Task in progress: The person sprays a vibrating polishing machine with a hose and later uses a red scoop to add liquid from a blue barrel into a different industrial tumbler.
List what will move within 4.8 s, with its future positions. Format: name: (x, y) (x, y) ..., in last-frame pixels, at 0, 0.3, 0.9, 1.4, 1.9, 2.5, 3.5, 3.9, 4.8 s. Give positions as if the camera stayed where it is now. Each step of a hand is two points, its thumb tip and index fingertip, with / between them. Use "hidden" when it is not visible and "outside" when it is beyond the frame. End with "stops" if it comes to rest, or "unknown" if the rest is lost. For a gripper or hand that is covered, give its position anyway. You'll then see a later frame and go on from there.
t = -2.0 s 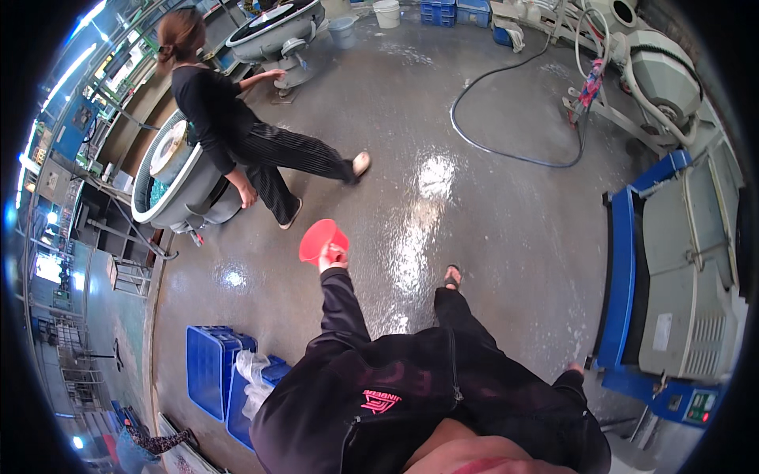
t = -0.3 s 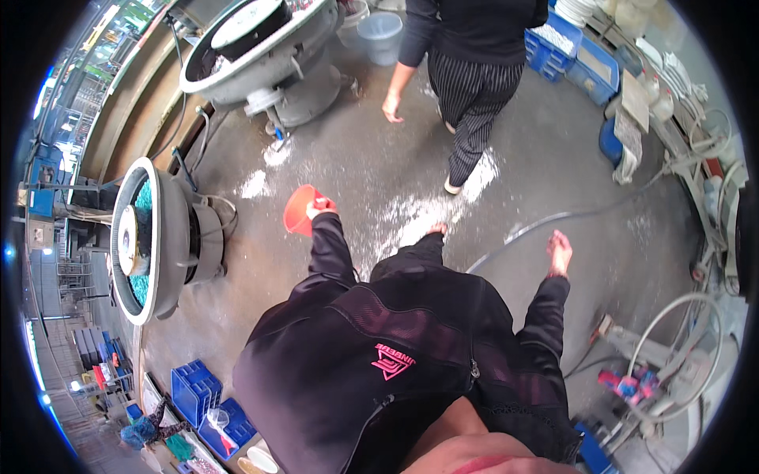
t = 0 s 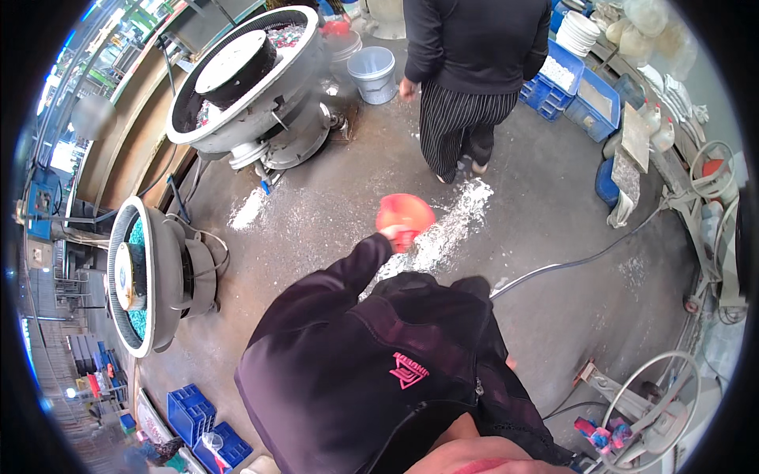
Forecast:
red plastic scoop: (404, 218) (572, 172) (558, 59) (527, 4) outside outside outside (574, 15) outside
left hand: (410, 228)/(407, 231) (564, 183)/(560, 185) (562, 66)/(558, 68) (530, 8)/(539, 16) outside outside outside outside (557, 8)/(552, 6)
right hand: (510, 340)/(506, 346) (532, 328)/(529, 335) (594, 126)/(592, 128) (580, 152)/(579, 157) (555, 31)/(555, 34) outside outside (572, 13)/(568, 15) outside

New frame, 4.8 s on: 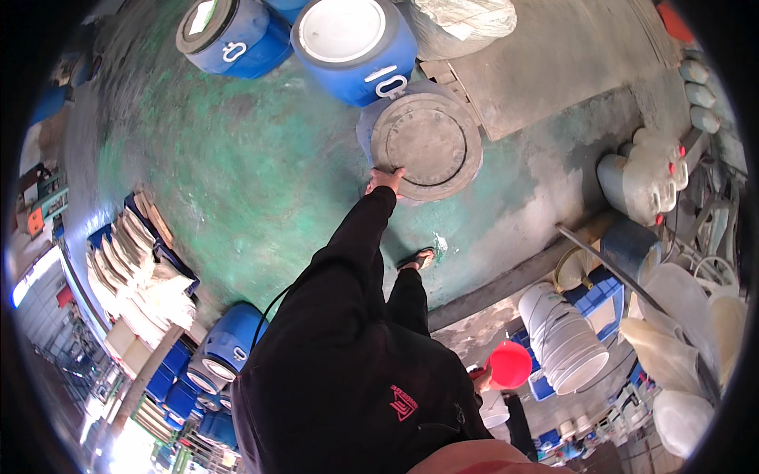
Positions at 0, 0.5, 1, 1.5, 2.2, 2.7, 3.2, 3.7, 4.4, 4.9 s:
red plastic scoop: (508, 366) (472, 196) (442, 134) (436, 138) (439, 149) (445, 160) (446, 162) (453, 197) (489, 372) (420, 430)
dusty grey barrel lid: (426, 146) (360, 129) (197, 200) (191, 216) (207, 166) (210, 151) (219, 145) (331, 97) (409, 141) (436, 187)
left hand: (399, 172)/(374, 170) (367, 176)/(381, 176) (231, 213)/(247, 202) (221, 230)/(235, 214) (243, 185)/(261, 173) (246, 172)/(266, 162) (251, 170)/(271, 161) (321, 142)/(327, 141) (373, 142)/(370, 141) (454, 251)/(441, 240)
right hand: (492, 363)/(485, 368) (463, 232)/(504, 220) (438, 155)/(454, 134) (439, 149)/(442, 153) (442, 174)/(454, 171) (447, 187)/(464, 183) (451, 199)/(460, 188) (452, 234)/(461, 223) (461, 386)/(468, 378) (401, 433)/(403, 429)

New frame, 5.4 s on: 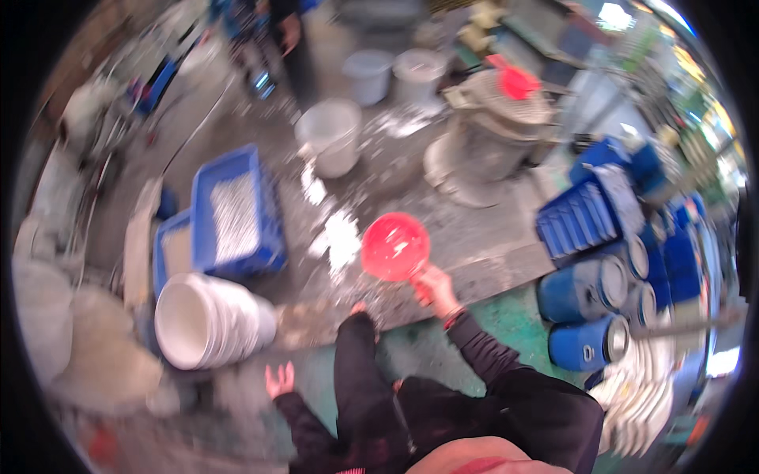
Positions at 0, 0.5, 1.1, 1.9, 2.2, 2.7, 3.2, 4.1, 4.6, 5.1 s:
red plastic scoop: (395, 248) (344, 134) (254, 90) (181, 99) (183, 87) (210, 54) (234, 30) (238, 12) outside outside
left hand: (271, 366)/(270, 362) (220, 251)/(220, 257) (169, 224)/(175, 225) (135, 253)/(140, 255) (133, 258)/(140, 263) (135, 278)/(141, 286) (124, 100)/(128, 107) (158, 62)/(155, 65) (190, 27)/(190, 29) (172, 32)/(170, 34)
right hand: (420, 275)/(418, 262) (365, 145)/(369, 144) (274, 87)/(279, 88) (198, 92)/(201, 94) (196, 82)/(201, 83) (218, 55)/(223, 57) (240, 29)/(244, 29) (241, 12)/(245, 12) (254, 1)/(257, 1) outside

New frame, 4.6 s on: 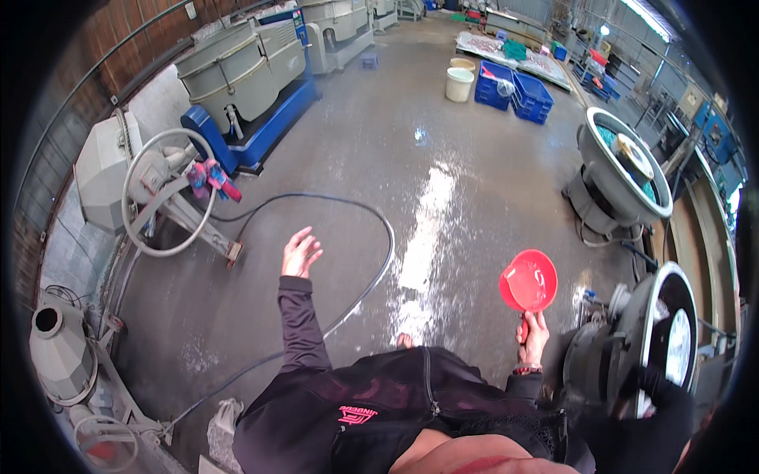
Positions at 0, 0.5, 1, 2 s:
red plastic scoop: (529, 282) (520, 160) (499, 92) (455, 33)
left hand: (311, 237)/(310, 229) (269, 140)/(263, 138) (382, 64)/(378, 63) (382, 23)/(380, 25)
right hand: (530, 313)/(533, 305) (520, 173)/(524, 172) (497, 100)/(503, 101) (456, 37)/(456, 38)

